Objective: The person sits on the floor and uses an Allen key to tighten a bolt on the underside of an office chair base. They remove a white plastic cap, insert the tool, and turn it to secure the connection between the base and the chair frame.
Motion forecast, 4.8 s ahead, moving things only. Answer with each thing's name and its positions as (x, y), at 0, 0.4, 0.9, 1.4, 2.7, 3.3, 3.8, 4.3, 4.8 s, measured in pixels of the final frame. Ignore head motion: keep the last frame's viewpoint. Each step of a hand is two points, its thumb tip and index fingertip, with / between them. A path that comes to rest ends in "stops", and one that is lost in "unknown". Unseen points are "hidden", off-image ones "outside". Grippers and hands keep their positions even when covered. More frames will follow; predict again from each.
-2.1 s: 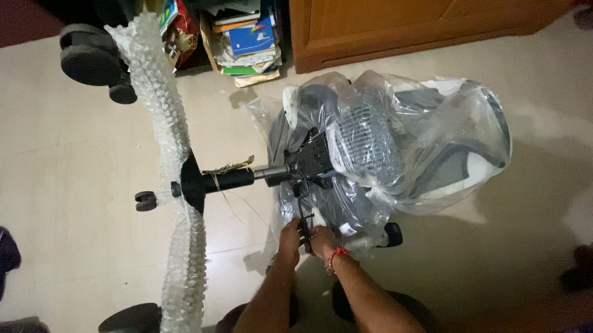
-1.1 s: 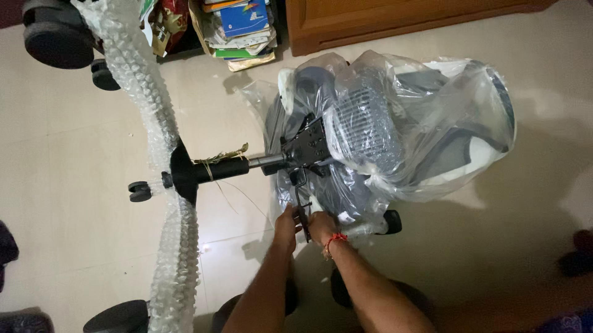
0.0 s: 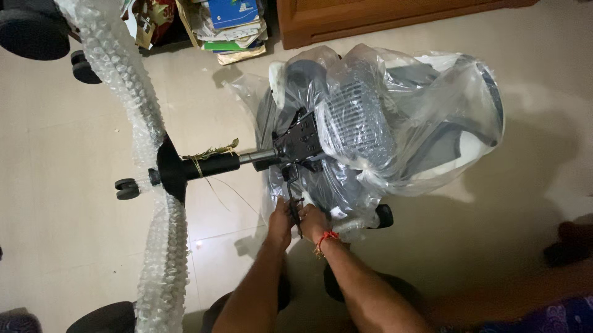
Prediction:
black Allen key: (299, 201) (299, 201) (299, 200) (299, 199) (300, 201) (300, 199) (298, 187) hidden hidden
left hand: (278, 196)/(297, 200) (279, 198)/(296, 207) (276, 201)/(295, 203) (278, 199)/(296, 203) (283, 200)/(297, 205) (283, 198)/(296, 203) (288, 199)/(301, 203) (296, 202)/(299, 196) (294, 202)/(286, 197)
right hand: (301, 220)/(302, 215) (299, 219)/(303, 217) (300, 223)/(302, 216) (299, 223)/(301, 218) (302, 218)/(303, 216) (309, 205)/(304, 208) (298, 185)/(299, 188) (290, 180)/(295, 182) (317, 184)/(315, 182)

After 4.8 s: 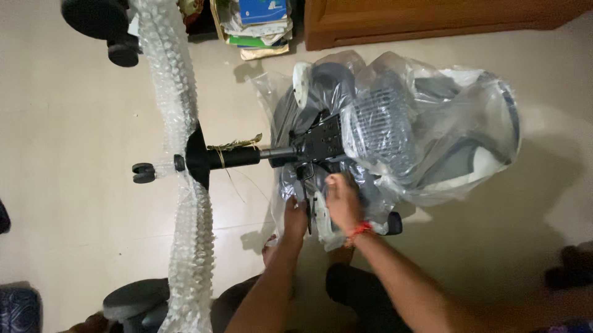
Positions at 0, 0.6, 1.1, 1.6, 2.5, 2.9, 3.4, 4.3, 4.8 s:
plastic-wrapped office chair: (329, 140) (329, 138) (331, 144) (334, 148) (330, 148) (337, 150) (335, 154) stops
left hand: (303, 201)/(295, 196) (282, 151)/(283, 151) (279, 144)/(281, 141) (272, 156)/(282, 162) (297, 222)/(300, 217) (301, 222)/(294, 213) (307, 222)/(296, 208) (300, 223)/(289, 213) (300, 219)/(290, 210)
right hand: (331, 185)/(328, 183) (391, 176)/(407, 168) (375, 203)/(391, 197) (369, 214)/(386, 211) (300, 216)/(301, 213) (295, 195)/(299, 194) (292, 192)/(296, 196) (292, 192)/(295, 196) (287, 196)/(296, 199)

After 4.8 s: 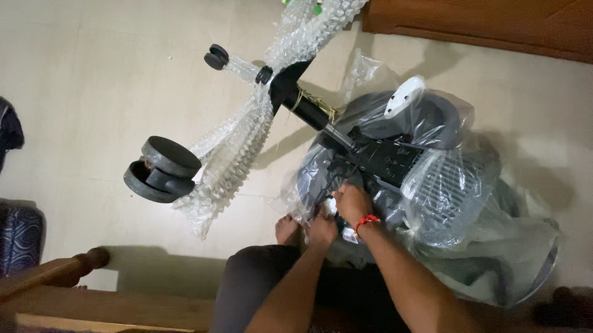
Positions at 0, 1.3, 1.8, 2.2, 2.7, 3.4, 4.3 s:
right hand: (333, 192)/(340, 196) (341, 196)/(347, 198) (343, 197)/(347, 202) (341, 195)/(345, 198) (336, 197)/(344, 197) (336, 201)/(343, 201) (348, 202)/(348, 201)

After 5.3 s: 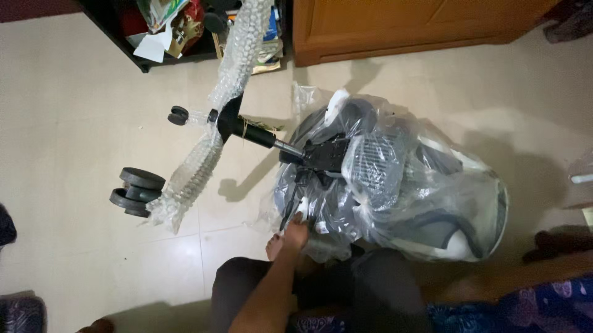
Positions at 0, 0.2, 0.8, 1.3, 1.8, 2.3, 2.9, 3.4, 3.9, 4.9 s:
plastic-wrapped office chair: (331, 157) (331, 159) (332, 161) (337, 162) (328, 160) (331, 153) (322, 169) stops
black Allen key: hidden hidden (295, 202) (296, 204) (326, 214) (363, 211) (400, 158) (357, 177) (380, 166) (370, 164)
left hand: (306, 220)/(300, 210) (302, 224)/(298, 215) (301, 221)/(296, 213) (307, 225)/(297, 214) (308, 223)/(298, 211) (307, 238)/(304, 228) (329, 246)/(328, 238) (315, 236)/(318, 233) (321, 251)/(322, 246) (333, 249)/(334, 245)
right hand: (422, 296)/(428, 292) (375, 256)/(378, 247) (304, 203)/(306, 206) (302, 204)/(308, 206) (335, 221)/(336, 219) (366, 223)/(365, 219) (399, 169)/(393, 172) (357, 181)/(359, 178) (380, 176)/(375, 177) (371, 173)/(368, 173)

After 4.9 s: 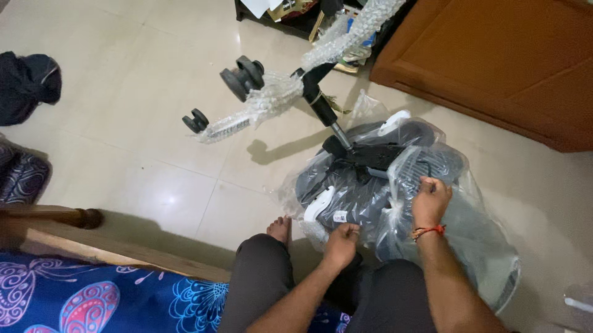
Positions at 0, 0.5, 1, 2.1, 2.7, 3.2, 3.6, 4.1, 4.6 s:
black Allen key: (429, 172) (374, 179) (326, 184) (322, 186) (325, 183) (325, 182) stops
left hand: (356, 231)/(357, 229) (342, 224)/(343, 224) (324, 214)/(314, 199) (321, 209)/(318, 196) (322, 209)/(322, 194) (323, 208)/(323, 195) (323, 206)/(323, 193) (327, 205)/(321, 191) (326, 204)/(319, 189)
right hand: (427, 179)/(422, 180) (395, 196)/(394, 192) (333, 187)/(334, 189) (330, 189)/(333, 193) (329, 181)/(333, 181) (328, 175)/(332, 173) (335, 175)/(335, 176) stops

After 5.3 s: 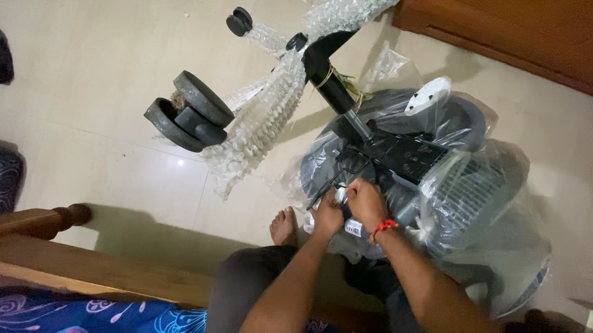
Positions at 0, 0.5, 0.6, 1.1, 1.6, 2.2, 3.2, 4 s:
right hand: (349, 188)/(352, 188) (346, 193)/(347, 195) (346, 196)/(347, 195) (342, 202)/(342, 197) (343, 202)/(342, 199) (342, 203)/(344, 200) (342, 202)/(344, 200) (339, 203)/(337, 189)

